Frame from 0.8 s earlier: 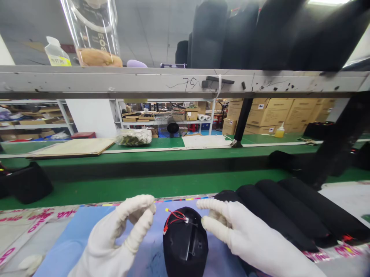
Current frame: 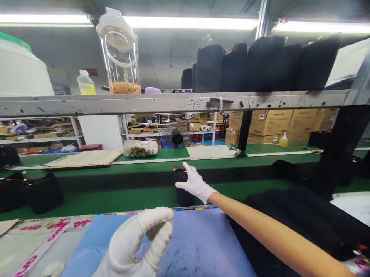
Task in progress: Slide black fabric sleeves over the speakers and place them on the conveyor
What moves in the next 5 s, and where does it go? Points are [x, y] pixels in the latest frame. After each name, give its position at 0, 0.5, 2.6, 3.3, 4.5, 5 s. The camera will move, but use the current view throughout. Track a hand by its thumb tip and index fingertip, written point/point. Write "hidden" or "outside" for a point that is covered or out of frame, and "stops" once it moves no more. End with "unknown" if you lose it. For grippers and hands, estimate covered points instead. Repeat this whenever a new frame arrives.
black fabric-covered speaker with red wires: [184, 187] [159, 184] stops
black fabric-covered speaker with red wires: [251, 233] [252, 238] [199, 243] [203, 246] [202, 239] [203, 240]
left hand: [161, 228]/[165, 213] [178, 229]/[184, 220] [190, 252]/[178, 220] [200, 271]/[193, 220] [177, 225]/[175, 203] [188, 228]/[184, 205]
right hand: [177, 183]/[184, 162] [225, 214]/[237, 197] [211, 261]/[205, 222] unknown

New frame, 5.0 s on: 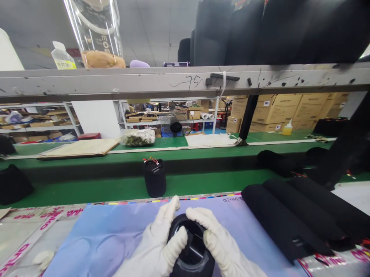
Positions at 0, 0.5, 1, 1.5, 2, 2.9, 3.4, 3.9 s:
black fabric-covered speaker with red wires: [191, 248] [189, 239] [192, 229] stops
left hand: [179, 223]/[178, 197] [168, 211]/[170, 199] [193, 254]/[180, 199] [196, 258]/[177, 199] [196, 247]/[198, 245] [183, 235]/[199, 233] [173, 237]/[190, 237] [190, 241]/[183, 203]
right hand: [206, 231]/[190, 210] [206, 220]/[197, 201] [203, 253]/[200, 196] [182, 209]/[174, 189] [185, 186]/[179, 178] [206, 239]/[196, 196] [204, 249]/[198, 203] [203, 248]/[195, 204]

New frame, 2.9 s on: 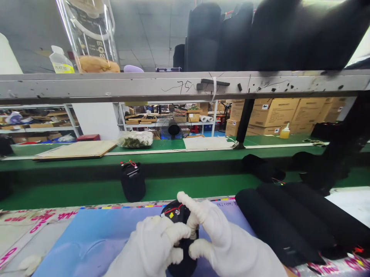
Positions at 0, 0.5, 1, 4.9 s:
black fabric-covered speaker with red wires: [181, 239] [179, 229] [176, 233] [180, 248]
left hand: [171, 239]/[186, 238] [161, 241]/[178, 241] [175, 246]/[171, 207] unknown
right hand: [194, 244]/[184, 200] [191, 255]/[184, 207] [191, 253]/[182, 208] [215, 266]/[208, 265]

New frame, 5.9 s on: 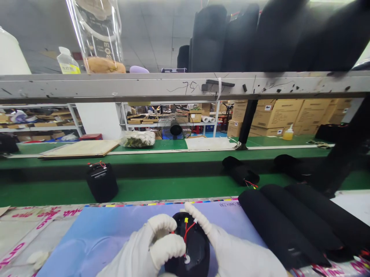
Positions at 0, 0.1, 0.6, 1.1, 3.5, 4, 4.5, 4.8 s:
black fabric-covered speaker with red wires: [188, 248] [185, 247] [168, 182] [143, 176] stops
black fabric-covered speaker with red wires: [271, 226] [271, 226] [271, 226] [271, 226] [181, 248] [183, 253] stops
left hand: [174, 260]/[182, 251] [169, 276]/[170, 235] [135, 231]/[133, 216] [148, 227]/[149, 225] [177, 241]/[178, 208] [183, 259]/[183, 213] [179, 253]/[177, 211] [168, 224]/[176, 205]
right hand: outside/[189, 205] outside/[188, 205] [170, 177]/[185, 155] [216, 185]/[224, 166] [192, 237]/[187, 214] [202, 227]/[189, 218] [202, 236]/[187, 212] [206, 217]/[180, 210]

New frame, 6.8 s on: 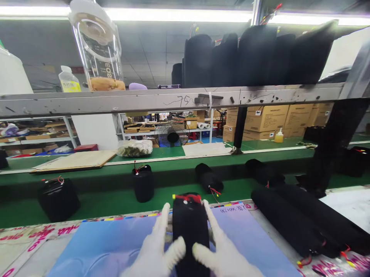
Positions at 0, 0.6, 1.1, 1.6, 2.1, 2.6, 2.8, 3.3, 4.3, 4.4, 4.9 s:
black fabric-covered speaker with red wires: [190, 233] [191, 241] [191, 241] [191, 241] [190, 243] [191, 242] [190, 243] [191, 242] [191, 241] [191, 241] [180, 245]
left hand: [182, 245]/[165, 206] [186, 261]/[169, 208] [186, 260]/[161, 209] [189, 246]/[190, 250] [178, 242]/[188, 244] [174, 243]/[193, 244] [174, 245]/[188, 245] [170, 247]/[188, 245] [162, 233]/[166, 205] [161, 239]/[174, 227] unknown
right hand: [197, 241]/[201, 203] [207, 217]/[199, 200] [181, 202]/[177, 193] [190, 209]/[187, 189] [206, 246]/[199, 217] [213, 246]/[200, 211] [218, 249]/[211, 235] [214, 244]/[206, 230] [208, 253]/[191, 227] [207, 255]/[191, 218] [204, 199]/[197, 194]

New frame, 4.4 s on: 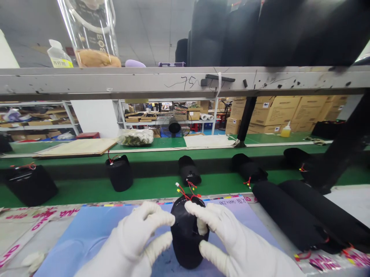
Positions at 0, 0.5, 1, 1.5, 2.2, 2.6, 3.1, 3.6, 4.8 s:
black fabric-covered speaker with red wires: [189, 232] [178, 234] [167, 236] [159, 241] [158, 241] [161, 239] [164, 235] [162, 237] [132, 182]
right hand: [205, 245]/[190, 209] [205, 190]/[197, 185] [189, 228]/[182, 216] [183, 238]/[170, 234] [188, 238]/[175, 243] [180, 236]/[175, 239] [183, 223]/[179, 231] [178, 200]/[177, 196] [121, 189]/[145, 158]

